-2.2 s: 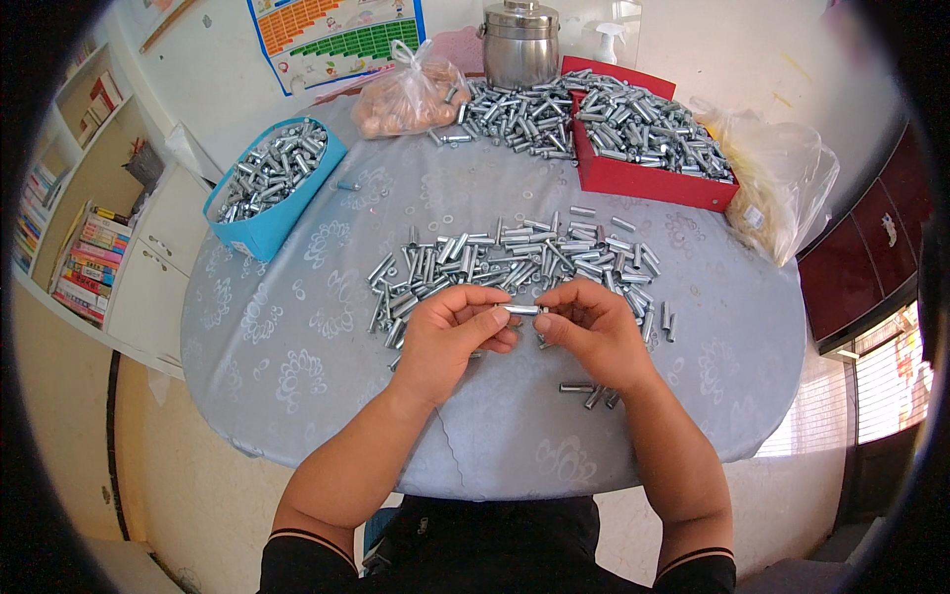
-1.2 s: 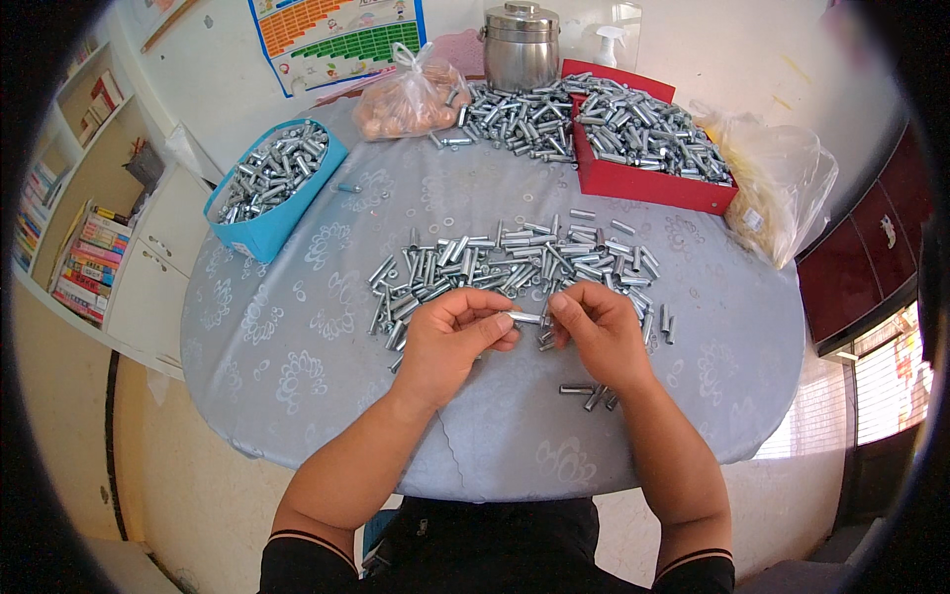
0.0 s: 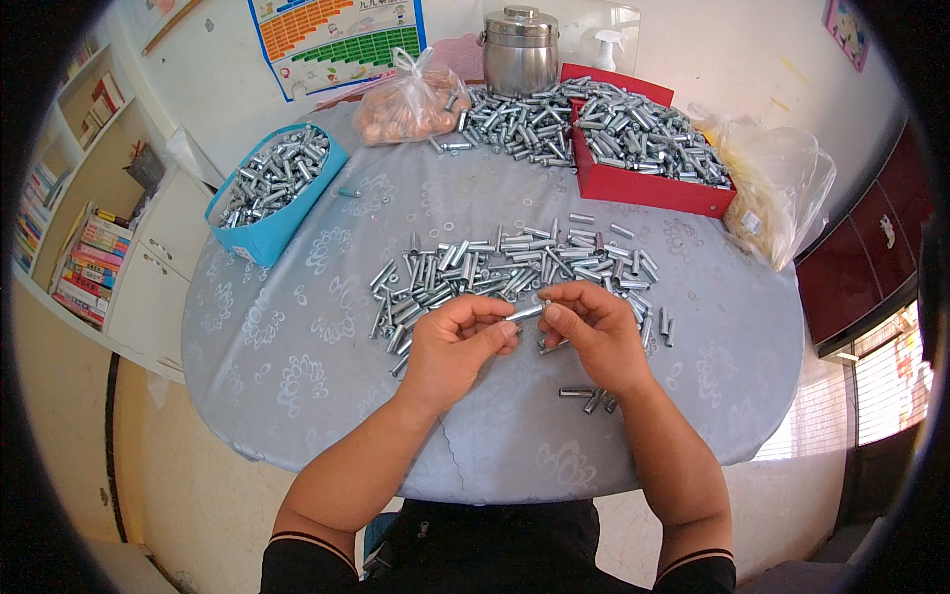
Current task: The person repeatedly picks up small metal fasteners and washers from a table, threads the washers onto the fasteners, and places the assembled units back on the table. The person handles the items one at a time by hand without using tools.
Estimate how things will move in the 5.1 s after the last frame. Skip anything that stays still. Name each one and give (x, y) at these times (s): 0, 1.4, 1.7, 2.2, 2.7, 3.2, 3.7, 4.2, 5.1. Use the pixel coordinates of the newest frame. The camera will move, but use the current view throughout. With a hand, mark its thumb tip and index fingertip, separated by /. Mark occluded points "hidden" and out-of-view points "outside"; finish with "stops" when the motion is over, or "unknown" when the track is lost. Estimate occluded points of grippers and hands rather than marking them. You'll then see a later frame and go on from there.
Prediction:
silver expansion bolt: hidden (511, 324) (514, 333) (499, 305) (500, 303) (504, 305) (521, 311) (515, 304) (475, 274)
silver metal sleeve: hidden hidden hidden (602, 300) (563, 299) (549, 307) (533, 310) hidden hidden
left hand: (508, 325)/(512, 309) (500, 326)/(512, 308) (504, 336)/(516, 326) (496, 315)/(496, 293) (483, 302)/(481, 285) (487, 305)/(485, 288) (500, 312)/(504, 297) (499, 316)/(505, 292) (455, 284)/(462, 269)
right hand: (549, 309)/(545, 307) (638, 254)/(620, 263) (627, 259)/(618, 268) (596, 310)/(602, 291) (576, 304)/(575, 290) (562, 317)/(562, 299) (550, 322)/(549, 309) stops

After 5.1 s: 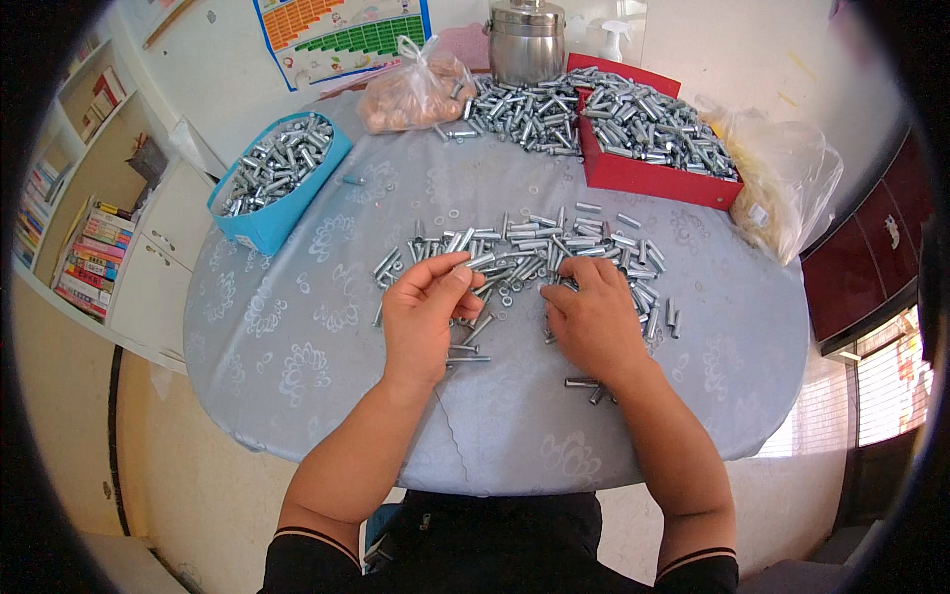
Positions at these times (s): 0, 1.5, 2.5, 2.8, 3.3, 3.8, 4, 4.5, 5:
silver expansion bolt: (481, 261) (506, 281) (524, 291) (487, 265) (487, 263) (520, 286) (521, 289) (528, 297) (466, 254)
small metal washer: hidden (555, 277) (538, 290) hidden hidden hidden hidden hidden hidden
small metal washer: hidden hidden hidden (503, 314) (521, 300) (539, 285) (540, 287) (542, 297) hidden
left hand: (460, 271)/(467, 256) (488, 287)/(494, 273) (500, 295)/(510, 282) (467, 274)/(474, 262) (466, 274)/(473, 261) (497, 294)/(505, 279) (499, 296)/(508, 281) (500, 300)/(511, 287) (446, 263)/(455, 250)
right hand: (557, 307)/(553, 297) (560, 290)/(565, 282) (544, 297)/(550, 285) (527, 330)/(517, 315) (522, 330)/(515, 317) (548, 294)/(551, 284) (547, 297)/(550, 285) (540, 312)/(546, 291) (529, 322)/(521, 306)

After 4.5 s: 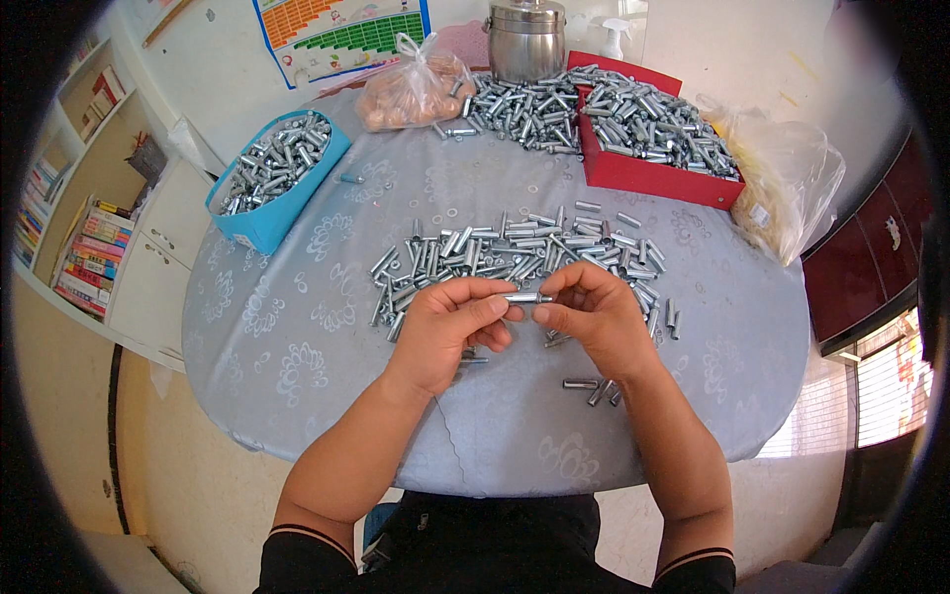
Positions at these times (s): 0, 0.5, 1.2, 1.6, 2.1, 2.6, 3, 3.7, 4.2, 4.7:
silver expansion bolt: (525, 297) (463, 254) (487, 269) (512, 284) (514, 285) (514, 285) (516, 288) (517, 290) (517, 293) (524, 302)
small metal nut: hidden hidden (524, 301) (544, 284) (544, 283) (546, 281) (547, 281) (543, 288) (540, 292) (549, 305)
left hand: (497, 300)/(509, 287) (443, 263)/(452, 250) (464, 275)/(473, 264) (488, 290)/(496, 277) (491, 293)/(498, 280) (491, 293)/(498, 280) (491, 294)/(499, 282) (493, 294)/(501, 282) (495, 297)/(503, 285) (503, 305)/(512, 290)
right hand: (538, 312)/(544, 292) (527, 322)/(519, 306) (533, 309)/(533, 295) (547, 294)/(551, 284) (549, 291)/(555, 284) (550, 292)/(553, 285) (550, 289)/(553, 281) (547, 296)/(551, 291) (542, 296)/(546, 288) (549, 290)/(552, 313)

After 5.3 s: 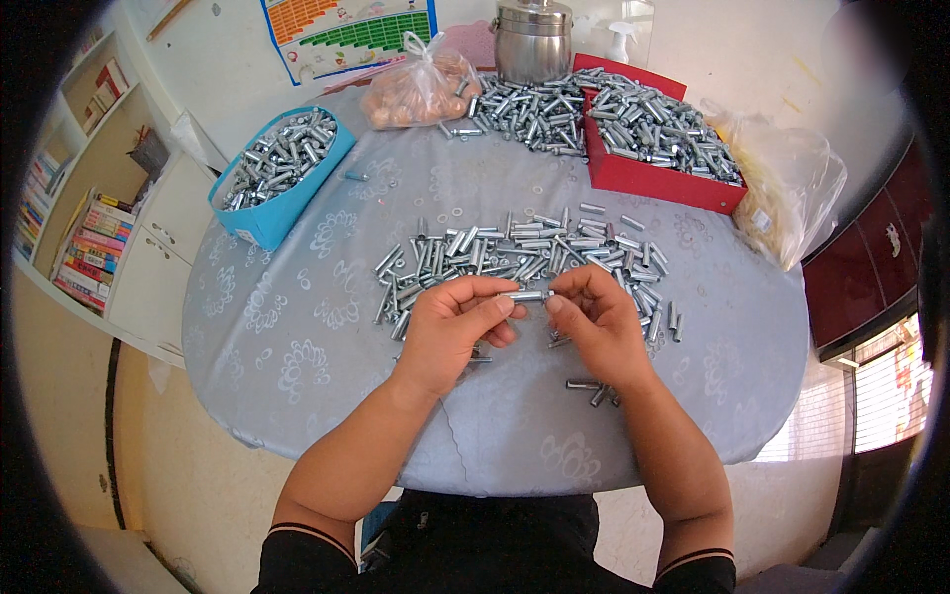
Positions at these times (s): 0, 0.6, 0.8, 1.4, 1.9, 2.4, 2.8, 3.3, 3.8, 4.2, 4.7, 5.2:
silver expansion bolt: hidden hidden hidden hidden hidden hidden hidden hidden hidden (511, 288) (509, 286) (534, 293)
silver metal sleeve: hidden hidden hidden hidden hidden hidden hidden hidden hidden (557, 310) (547, 294) (543, 292)
left hand: (506, 300)/(515, 286) (504, 300)/(514, 285) (503, 300)/(512, 285) (513, 312)/(520, 292) (513, 308)/(519, 291) (465, 270)/(473, 255) (458, 271)/(468, 257) (493, 315)/(488, 302) (499, 324)/(494, 314) (509, 292)/(510, 278) (489, 284)/(492, 264) (515, 306)/(520, 284)
right hand: (558, 286)/(555, 299) (556, 295)/(553, 294) (557, 290)/(551, 292) (553, 301)/(555, 307) (559, 295)/(557, 294) (637, 226)/(613, 206) (656, 240)/(634, 234) (661, 238)/(644, 241) (596, 290)/(591, 282) (577, 311)/(571, 300) (566, 306)/(568, 293) (562, 306)/(559, 286)

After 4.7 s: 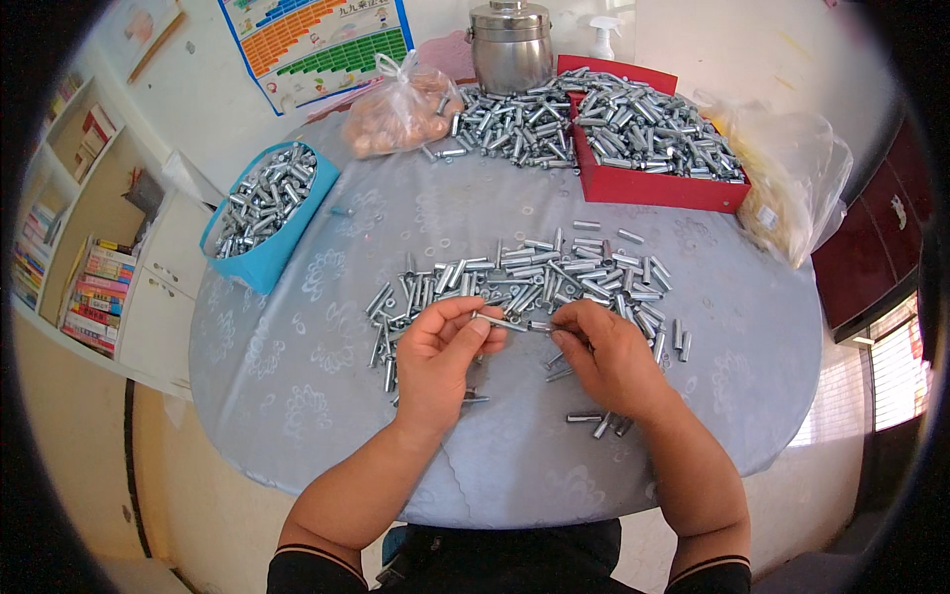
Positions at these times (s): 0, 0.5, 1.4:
silver expansion bolt: (500, 322) (528, 327) (506, 330)
silver metal sleeve: (542, 327) (537, 325) (500, 329)
left hand: (479, 323)/(481, 301) (508, 342)/(513, 317) (479, 335)/(492, 316)
right hand: (563, 338)/(563, 324) (558, 338)/(554, 317) (627, 376)/(618, 368)

